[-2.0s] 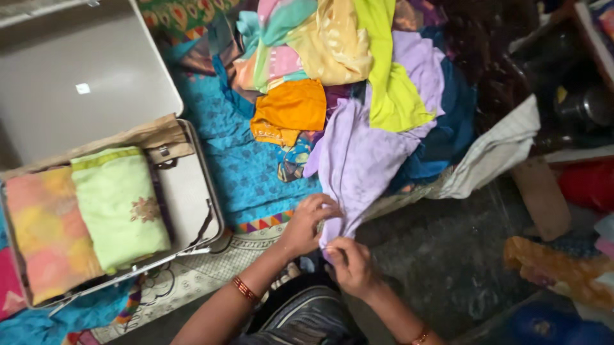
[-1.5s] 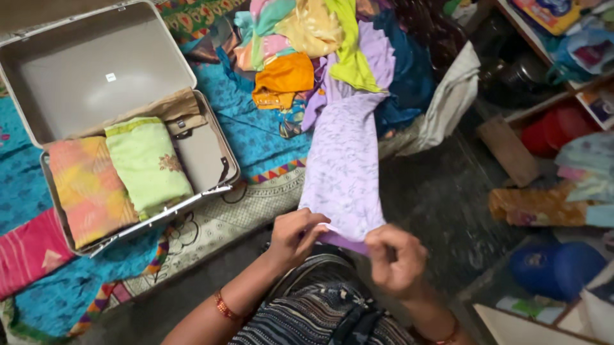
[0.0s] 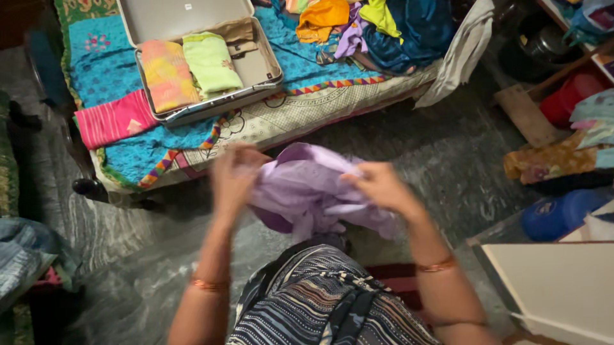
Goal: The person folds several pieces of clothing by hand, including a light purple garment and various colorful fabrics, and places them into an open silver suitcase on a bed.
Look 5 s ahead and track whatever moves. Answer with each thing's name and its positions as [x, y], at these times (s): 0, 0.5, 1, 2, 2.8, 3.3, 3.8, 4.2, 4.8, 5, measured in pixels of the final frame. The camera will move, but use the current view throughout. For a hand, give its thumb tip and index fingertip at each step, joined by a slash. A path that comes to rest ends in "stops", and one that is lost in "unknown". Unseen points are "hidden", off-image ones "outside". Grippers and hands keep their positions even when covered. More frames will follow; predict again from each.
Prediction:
light purple patterned saree: [312, 192] [329, 219] [292, 202] [277, 199] [312, 224] [313, 185] [301, 210] [304, 216] [306, 197] [279, 205]
left hand: [257, 169]/[247, 147] [324, 198]/[328, 196] [194, 147]/[200, 156] [177, 132]/[192, 135] [328, 208]/[326, 212] [163, 135]/[172, 148] [317, 198]/[319, 179] [296, 182]/[298, 183] [216, 156]/[226, 162] [314, 219]/[307, 190]
right hand: [348, 177]/[350, 176] [333, 239]/[329, 230] [392, 176]/[381, 178] [381, 209]/[382, 214] [335, 222]/[327, 208] [495, 169]/[499, 165] [316, 187]/[319, 184] [329, 224]/[332, 221] [409, 150]/[405, 157] [307, 212]/[304, 209]

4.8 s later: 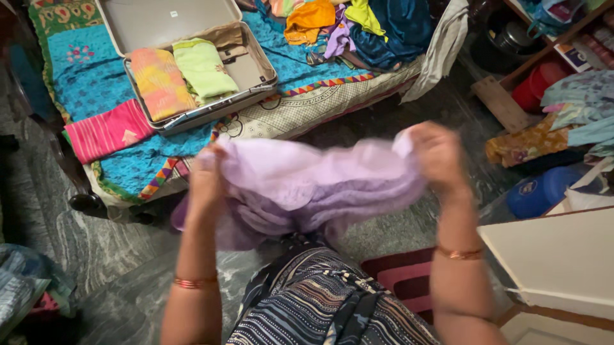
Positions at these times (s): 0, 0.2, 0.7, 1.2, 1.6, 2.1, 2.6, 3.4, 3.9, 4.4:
light purple patterned saree: [307, 187] [281, 196] [302, 209] [302, 186] [305, 214] [306, 198] [285, 187] [298, 211] [297, 186] [300, 213]
left hand: [212, 151]/[223, 157] [317, 209]/[307, 181] [298, 183]/[302, 179] [183, 139]/[176, 142] [316, 197]/[321, 182] [262, 180]/[268, 167] [249, 170]/[249, 161] [285, 194]/[280, 188] [206, 192]/[207, 183] [306, 200]/[311, 191]
right hand: [408, 134]/[404, 141] [309, 202]/[306, 199] [327, 215]/[331, 208] [444, 157]/[440, 145] [319, 193]/[319, 187] [377, 171]/[377, 166] [344, 159]/[346, 155] [327, 224]/[321, 214] [439, 123]/[438, 117] [308, 191]/[307, 194]

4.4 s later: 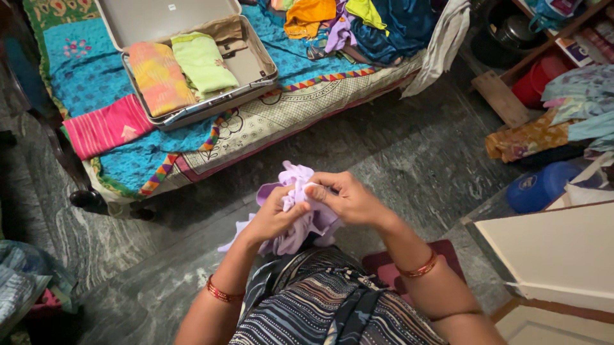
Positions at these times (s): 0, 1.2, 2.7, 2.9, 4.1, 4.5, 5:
light purple patterned saree: [299, 213] [280, 189] [303, 212] [310, 200] [341, 207] [341, 209] [350, 202]
left hand: [306, 201]/[311, 192] [194, 147]/[200, 142] [302, 185]/[299, 190] [271, 170]/[267, 181] [323, 190]/[318, 190] [327, 199]/[318, 197] [336, 214]/[336, 200]
right hand: [307, 191]/[307, 194] [379, 191]/[373, 171] [327, 189]/[317, 181] [389, 163]/[383, 157] [395, 168]/[392, 175] [376, 172]/[391, 187] [384, 166]/[399, 183]

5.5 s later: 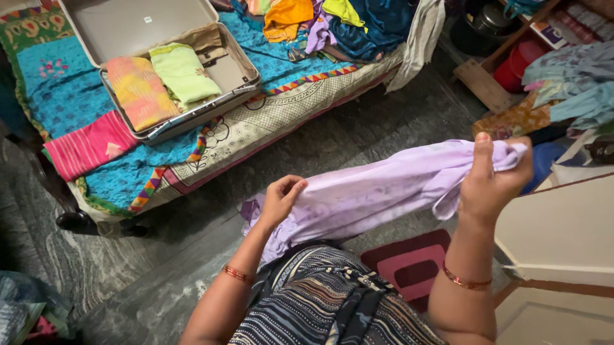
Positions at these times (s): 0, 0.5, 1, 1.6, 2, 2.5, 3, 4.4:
light purple patterned saree: [365, 199] [340, 221] [367, 215] [336, 226] [344, 213] [346, 226] [354, 216] [372, 216]
left hand: [304, 183]/[306, 185] [348, 217]/[342, 213] [303, 196]/[300, 193] [345, 202]/[349, 197] [332, 213]/[330, 210] [348, 210]/[347, 202] [346, 220]/[339, 215] [320, 223]/[315, 222]
right hand: [476, 136]/[485, 155] [357, 195]/[359, 205] [459, 187]/[456, 179] [350, 207]/[346, 202] [367, 188]/[367, 196] [363, 201]/[370, 205] [384, 194]/[387, 201] [462, 179]/[459, 182]

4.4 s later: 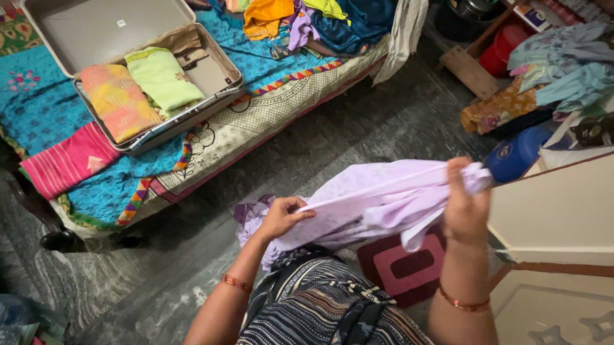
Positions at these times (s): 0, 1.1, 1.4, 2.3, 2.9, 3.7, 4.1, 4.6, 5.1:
light purple patterned saree: [365, 206] [362, 203] [359, 204] [355, 208] [330, 224] [339, 207] [308, 216] [356, 187] [367, 197]
left hand: [313, 215]/[308, 214] [323, 221]/[321, 218] [326, 206]/[325, 202] [329, 227]/[326, 223] [336, 199]/[334, 195] [308, 197]/[309, 194] [318, 192]/[321, 188] [307, 217]/[308, 218] [357, 177]/[354, 174]
right hand: [454, 166]/[451, 169] [440, 167]/[444, 166] [405, 174]/[410, 167] [394, 184]/[403, 186] [343, 208]/[334, 202] [390, 162]/[394, 169] [325, 200]/[328, 196] [411, 128]/[419, 120] [369, 179]/[360, 178]

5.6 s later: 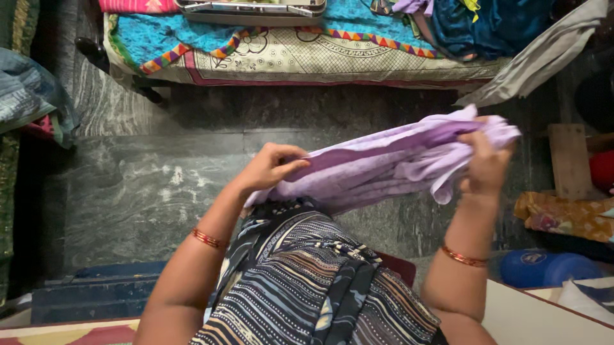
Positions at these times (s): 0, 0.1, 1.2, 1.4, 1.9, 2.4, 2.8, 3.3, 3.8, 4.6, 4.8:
light purple patterned saree: [374, 168] [374, 167] [346, 191] [346, 185] [384, 173] [347, 195] [383, 172] [350, 197] [374, 181] [376, 175] [386, 173]
left hand: [308, 164]/[310, 160] [319, 166]/[324, 162] [349, 168]/[353, 162] [343, 172]/[341, 165] [333, 160]/[337, 160] [364, 177]/[369, 172] [320, 175]/[320, 175] [357, 175]/[360, 165] [314, 155]/[319, 155] [342, 182]/[337, 173] [344, 162]/[342, 157]
right hand: [463, 138]/[476, 120] [425, 146]/[439, 128] [359, 178]/[350, 152] [359, 172]/[360, 164] [452, 152]/[457, 148] [356, 189]/[370, 182] [438, 161]/[454, 160] [363, 177]/[359, 173] [459, 164]/[457, 158] [417, 170]/[419, 177] [451, 166]/[457, 177]

